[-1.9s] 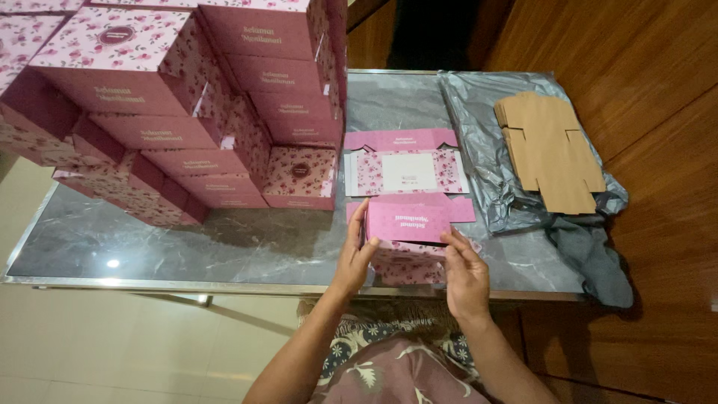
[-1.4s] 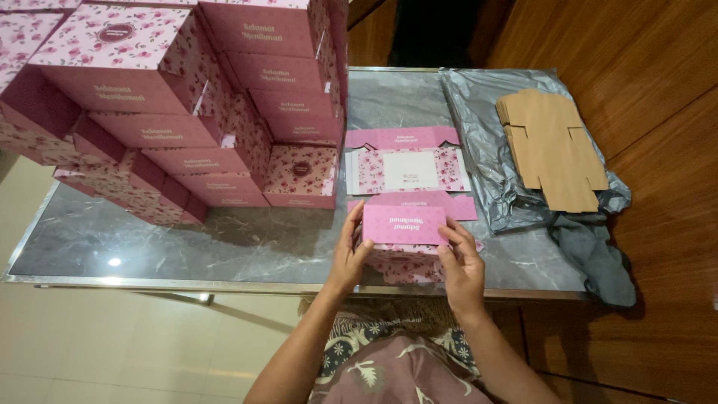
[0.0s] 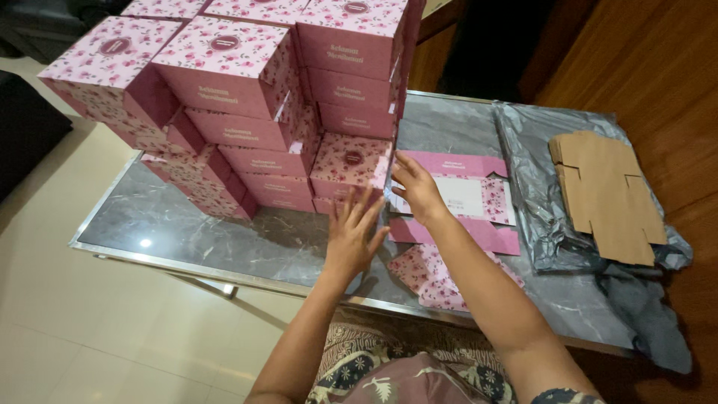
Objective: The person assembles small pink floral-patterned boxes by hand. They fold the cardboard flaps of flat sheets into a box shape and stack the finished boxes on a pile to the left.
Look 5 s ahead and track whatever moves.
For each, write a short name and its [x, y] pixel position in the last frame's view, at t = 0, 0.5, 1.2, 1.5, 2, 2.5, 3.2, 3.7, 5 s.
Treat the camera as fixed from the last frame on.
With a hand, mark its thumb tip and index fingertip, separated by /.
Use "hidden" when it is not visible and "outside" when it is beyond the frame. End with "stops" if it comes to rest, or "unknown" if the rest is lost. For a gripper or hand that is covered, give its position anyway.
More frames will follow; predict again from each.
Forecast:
pink floral foldable cardboard box: [454, 219] [454, 219] [454, 219] [464, 227] [458, 223] [463, 220] [521, 214] [495, 223] [507, 217]
left hand: [387, 228]/[382, 195] [409, 269]/[408, 248] [404, 279]/[405, 255] [402, 272]/[403, 249] [397, 259]/[398, 236] [416, 260]/[420, 252] [456, 303]/[463, 265] [433, 299]/[436, 288] [454, 295]/[444, 244]
right hand: [396, 167]/[396, 154] [433, 304]/[430, 259] [448, 327]/[439, 290] [444, 306]/[439, 286] [420, 296]/[415, 279] [421, 283]/[429, 262] [546, 273]/[540, 253] [471, 328]/[464, 313] [466, 305]/[488, 273]

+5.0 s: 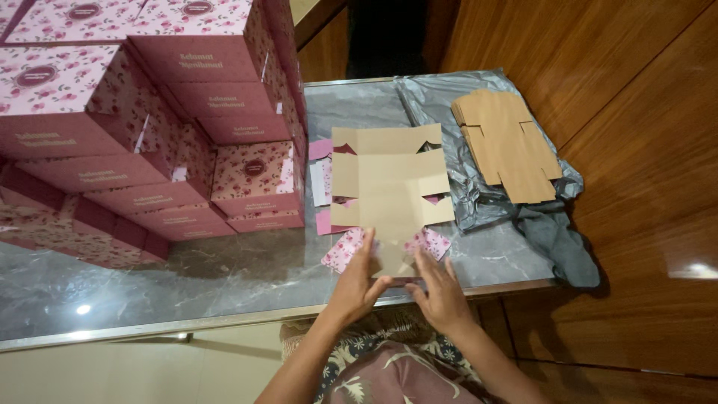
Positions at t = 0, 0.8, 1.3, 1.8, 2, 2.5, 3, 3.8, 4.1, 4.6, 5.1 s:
pink floral foldable cardboard box: [392, 200] [387, 207] [390, 214] [390, 228] [391, 228] [389, 225] [386, 222] [393, 221] [392, 220] [395, 224] [393, 218]
left hand: [392, 278]/[371, 232] [375, 264]/[346, 214] [381, 253]/[376, 223] [371, 252]/[326, 207] [378, 249]/[355, 200] [367, 199]/[365, 180] [366, 204]/[344, 162] [375, 181]/[355, 150] [356, 168]/[328, 142] [351, 176]/[349, 148] [345, 173]/[344, 154]
right hand: [408, 282]/[420, 246] [424, 254]/[429, 219] [415, 236]/[414, 224] [424, 238]/[443, 204] [416, 238]/[428, 196] [405, 201]/[406, 192] [403, 197]/[394, 176] [398, 190]/[398, 153] [411, 168]/[419, 134] [420, 156]/[428, 132] [442, 274]/[456, 238]

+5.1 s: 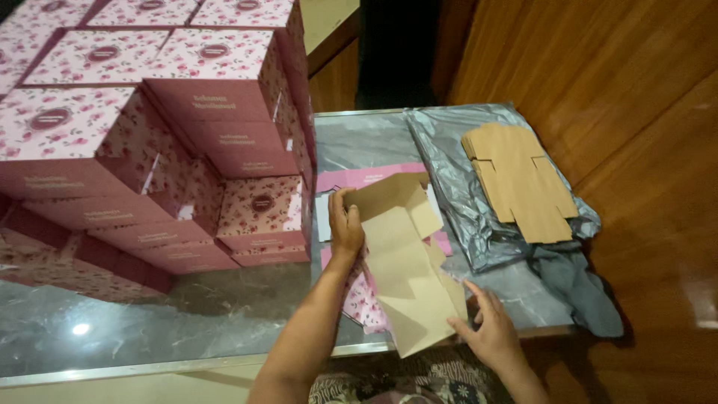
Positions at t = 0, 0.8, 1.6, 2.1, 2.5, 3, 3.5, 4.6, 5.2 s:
pink floral foldable cardboard box: [402, 258] [425, 234] [421, 247] [414, 251] [412, 243] [411, 247] [399, 237] [405, 241] [391, 244]
left hand: [352, 209]/[352, 191] [359, 285]/[361, 257] [400, 330]/[410, 317] [428, 289]/[420, 273] [435, 276]/[444, 261] [434, 275]/[441, 261] [435, 281]/[435, 256] [402, 272]/[394, 253] [411, 268]/[404, 266]
right hand: [452, 319]/[467, 280] [511, 159]/[511, 147] [449, 316]/[455, 292] [448, 326]/[462, 289] [444, 324]/[457, 301] [441, 325]/[449, 313] [448, 315]/[453, 299] [412, 318]/[419, 314] [441, 294]/[449, 294]

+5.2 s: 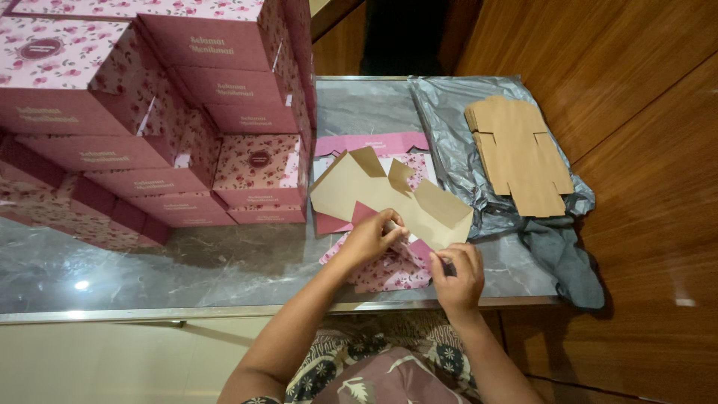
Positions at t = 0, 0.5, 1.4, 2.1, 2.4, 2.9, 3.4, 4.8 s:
pink floral foldable cardboard box: [388, 205] [387, 205] [383, 203] [385, 230] [385, 238] [390, 243] [429, 235] [406, 209]
left hand: [406, 230]/[399, 228] [381, 235]/[387, 218] [400, 248]/[401, 229] [396, 228]/[405, 225] [391, 219]/[405, 232] [413, 243]/[423, 252] [353, 238]/[371, 230] [399, 250]/[392, 244]
right hand: [433, 255]/[441, 254] [424, 258]/[428, 245] [423, 239]/[425, 234] [402, 262]/[411, 243] [408, 262]/[409, 250] [414, 258]/[422, 242] [477, 221]/[465, 206] [417, 251]/[424, 247]

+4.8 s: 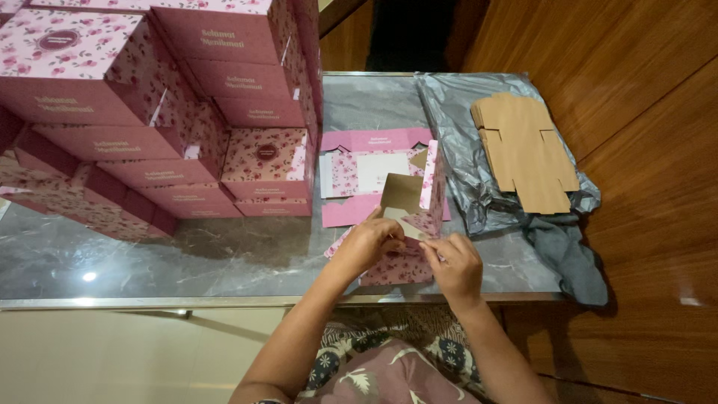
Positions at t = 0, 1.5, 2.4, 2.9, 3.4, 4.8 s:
pink floral foldable cardboard box: [411, 204] [402, 207] [397, 222] [397, 223] [400, 225] [419, 226]
left hand: [403, 246]/[396, 239] [358, 222]/[346, 221] [361, 216]/[353, 198] [362, 217]/[352, 197] [366, 220]/[353, 198] [396, 272]/[363, 197]
right hand: [422, 247]/[428, 243] [435, 206]/[440, 181] [430, 215]/[431, 202] [428, 216]/[429, 206] [432, 218]/[430, 211] [453, 262]/[462, 237]

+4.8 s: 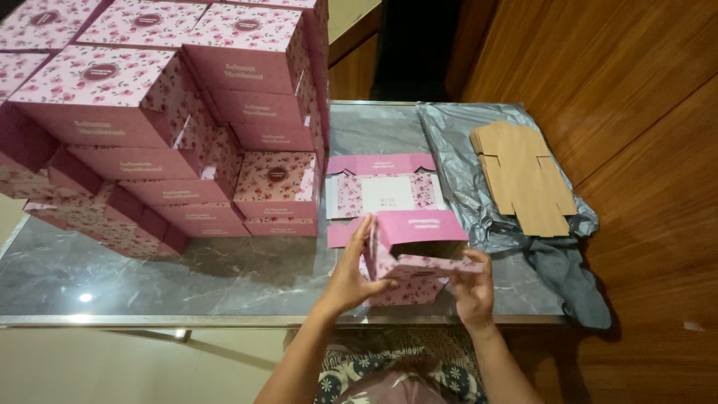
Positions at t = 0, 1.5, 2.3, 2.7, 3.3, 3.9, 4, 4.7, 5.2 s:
pink floral foldable cardboard box: [421, 245] [397, 242] [398, 245] [400, 249] [358, 203] [258, 160] stops
left hand: [398, 290]/[367, 216] [370, 246]/[359, 205] [374, 250]/[362, 211] [375, 257]/[365, 220] [315, 243]/[288, 208] [310, 223]/[286, 191] [309, 222]/[285, 190] [363, 267]/[360, 241] [362, 321]/[370, 274]
right hand: [454, 281]/[463, 256] [429, 250]/[433, 228] [422, 261]/[434, 227] [428, 259]/[432, 230] [396, 210]/[402, 193] [314, 165]/[309, 161] [311, 165]/[304, 157] [388, 279]/[385, 250] [395, 323]/[392, 288]

